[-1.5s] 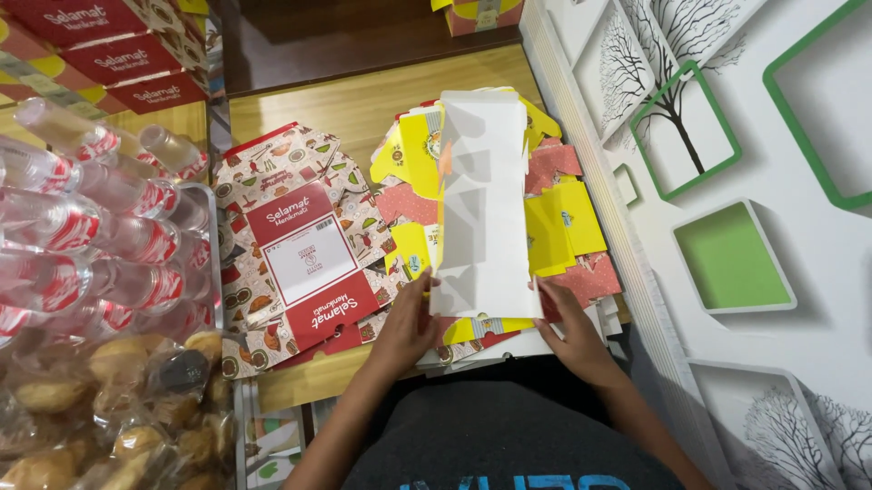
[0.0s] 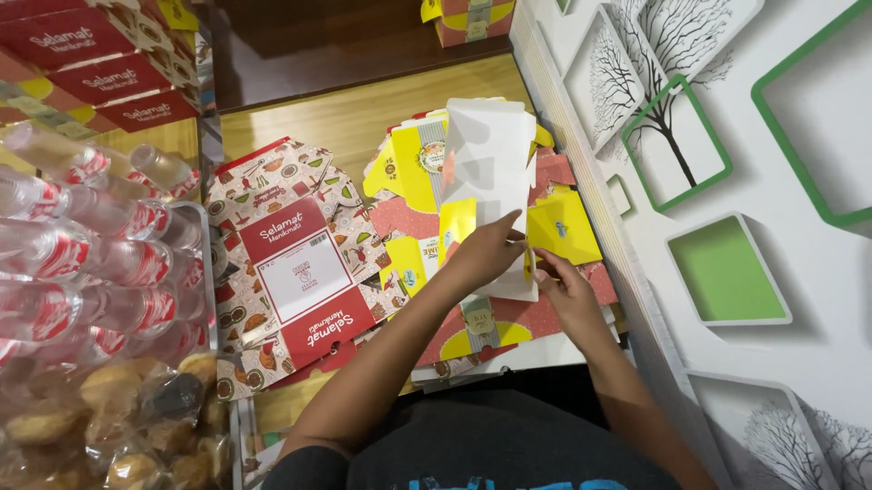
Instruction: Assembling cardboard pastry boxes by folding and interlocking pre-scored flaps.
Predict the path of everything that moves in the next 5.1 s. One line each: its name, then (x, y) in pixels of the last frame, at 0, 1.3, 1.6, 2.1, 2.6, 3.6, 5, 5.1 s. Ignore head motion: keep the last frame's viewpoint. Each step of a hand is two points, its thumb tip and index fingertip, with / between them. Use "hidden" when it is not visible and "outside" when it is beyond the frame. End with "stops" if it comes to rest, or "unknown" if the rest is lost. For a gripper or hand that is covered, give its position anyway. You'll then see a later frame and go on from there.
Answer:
yellow and pink pastry box: (488, 204) (509, 205) (509, 207) (509, 204) (504, 206) (503, 202) (509, 209) (510, 209)
left hand: (525, 246)/(519, 213) (522, 263)/(529, 232) (524, 264)/(530, 233) (458, 236)/(457, 208) (450, 271)/(449, 252) (462, 253)/(442, 240) (444, 257)/(449, 242) (445, 259)/(450, 243)
right hand: (537, 269)/(536, 250) (533, 291)/(536, 268) (539, 266)/(543, 251) (542, 236)/(554, 203) (467, 228)/(472, 182) (452, 232)/(453, 207) (460, 210)/(448, 213) (456, 203)/(448, 211)

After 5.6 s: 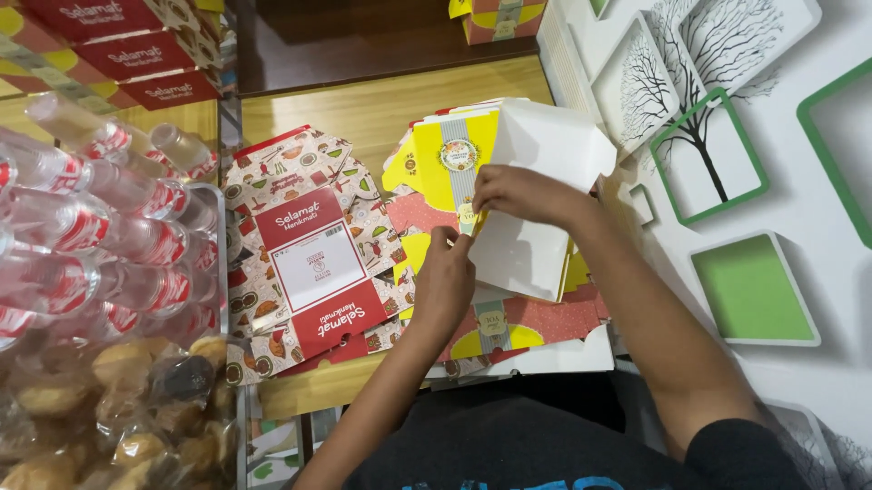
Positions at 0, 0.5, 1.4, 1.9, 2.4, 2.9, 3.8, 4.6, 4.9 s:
yellow and pink pastry box: (534, 215) (538, 219) (527, 220) (528, 217) (529, 219) (533, 226) (508, 245) (494, 257) (492, 257)
left hand: (465, 259)/(470, 245) (455, 247)/(463, 236) (503, 300)/(507, 290) (504, 299)/(506, 296) (503, 303)/(508, 299) (483, 267)/(482, 248) (422, 228)/(430, 196) (465, 304)/(465, 256) (464, 307)/(472, 271)
right hand: (483, 209)/(478, 213) (489, 200)/(473, 207) (544, 292)/(540, 286) (555, 273)/(550, 272) (543, 284)/(541, 285) (594, 291)/(598, 287) (569, 221)/(555, 201) (545, 293)/(536, 252) (542, 295)/(534, 258)

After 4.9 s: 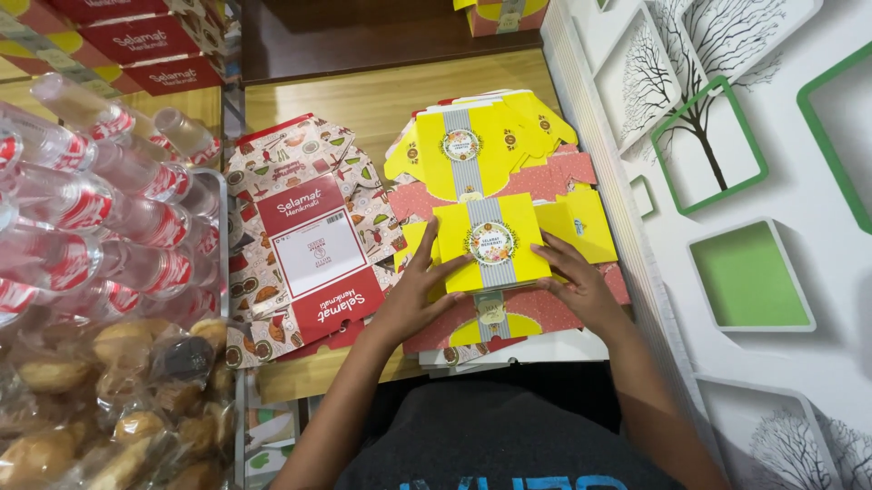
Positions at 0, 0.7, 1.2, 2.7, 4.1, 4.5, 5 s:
yellow and pink pastry box: (490, 246) (486, 243) (431, 67) outside outside hidden hidden
left hand: (462, 296)/(470, 259) (461, 294)/(462, 249) (428, 284)/(427, 262) (424, 274)/(426, 263) (423, 270)/(427, 257) (413, 276)/(417, 257) (406, 305)/(409, 289)
right hand: (539, 285)/(531, 248) (534, 283)/(521, 254) (472, 94)/(464, 63) (431, 30)/outside (428, 16)/outside (477, 159)/(468, 127) (478, 362)/(460, 308)

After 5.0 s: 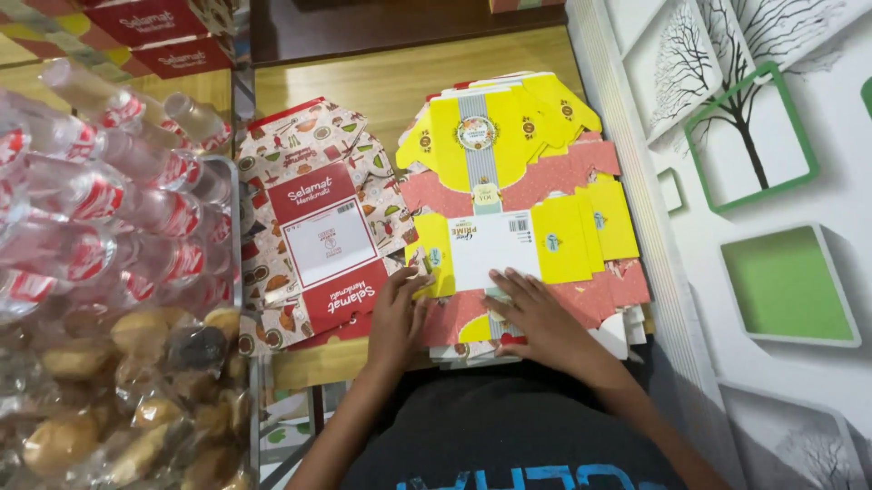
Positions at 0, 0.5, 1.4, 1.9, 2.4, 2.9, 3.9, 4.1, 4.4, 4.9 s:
bunch of flat yellow box blanks with white backs: (496, 220) (496, 220) (516, 179) (520, 185) (538, 166) (541, 172) (542, 171) (542, 171) (545, 167) (535, 135)
left hand: (424, 297)/(428, 280) (404, 301)/(406, 289) (480, 317)/(479, 286) (470, 276)/(462, 270) (504, 320)/(509, 286) (502, 272)/(520, 258) (517, 308)/(505, 255) (529, 296)/(517, 245) (509, 268)/(495, 259) (492, 236)/(455, 188)
right hand: (498, 357)/(480, 301) (504, 326)/(490, 281) (561, 268)/(556, 256) (560, 282)/(544, 262) (600, 240)/(583, 215) (605, 255)/(583, 233) (608, 257)/(579, 233) (610, 254)/(582, 230) (607, 258)/(581, 235) (613, 195)/(605, 183)

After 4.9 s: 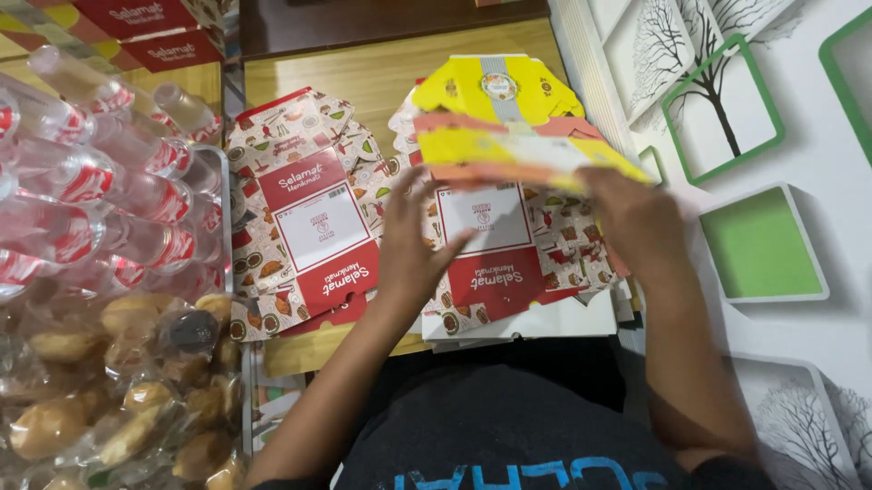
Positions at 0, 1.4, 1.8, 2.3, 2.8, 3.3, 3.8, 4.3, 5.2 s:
bunch of flat yellow box blanks with white backs: (515, 133) (571, 161) (570, 164) (427, 188) stops
red patterned box blank with grey back: hidden (478, 180) (477, 180) (513, 176) (511, 175) (509, 175) (524, 164) (338, 134) (308, 206)
left hand: (475, 229)/(439, 183) (435, 255)/(422, 237) (433, 248)/(419, 236) (458, 247)/(447, 249) (491, 302)/(493, 261) (491, 298)/(496, 270) (534, 297)/(516, 228) (365, 236)/(370, 233) (371, 263)/(382, 258)
right hand: (590, 190)/(582, 179) (581, 244)/(593, 227) (577, 254)/(593, 230) (637, 239)/(635, 228) (573, 258)/(603, 231) (601, 250)/(629, 218) (625, 178)/(622, 166) (317, 265)/(271, 240) (436, 271)/(424, 234)

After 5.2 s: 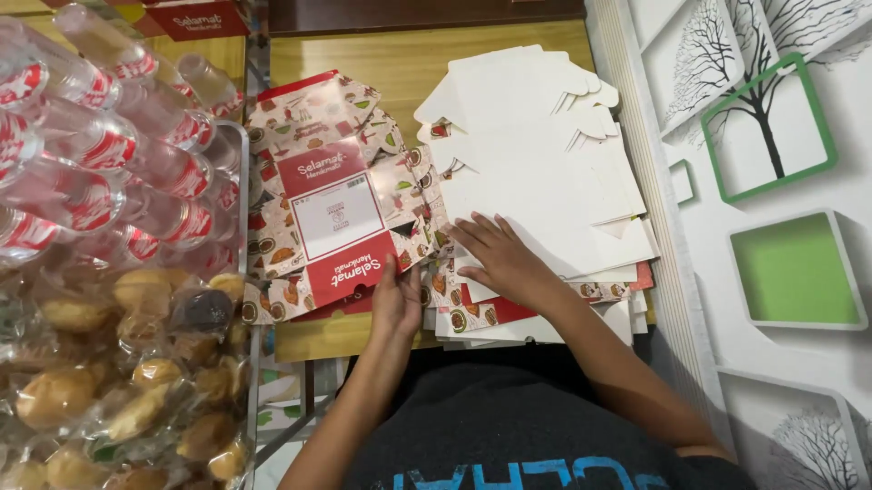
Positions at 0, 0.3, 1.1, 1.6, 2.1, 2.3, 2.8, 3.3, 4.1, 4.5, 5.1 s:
bunch of flat yellow box blanks with white backs: (529, 170) (529, 170) (534, 168) (538, 168) (540, 154) (533, 168) (522, 160) (526, 170) (500, 218) (512, 221) (507, 224)
left hand: (388, 257)/(399, 253) (367, 269)/(394, 264) (455, 271)/(449, 264) (475, 271)/(462, 240) (474, 264)/(471, 244) (468, 261)/(473, 244) (448, 244)/(438, 217) (381, 228)/(426, 210) (442, 232)/(427, 219) (443, 213)/(441, 221) (437, 243)/(441, 207)
right hand: (457, 271)/(446, 232) (465, 279)/(454, 239) (537, 251)/(535, 239) (507, 291)/(504, 254) (523, 240)/(518, 225) (488, 285)/(488, 267) (546, 255)/(528, 229) (547, 273)/(529, 257) (584, 224)/(606, 203) (576, 225)/(594, 201) (580, 198)/(581, 187)

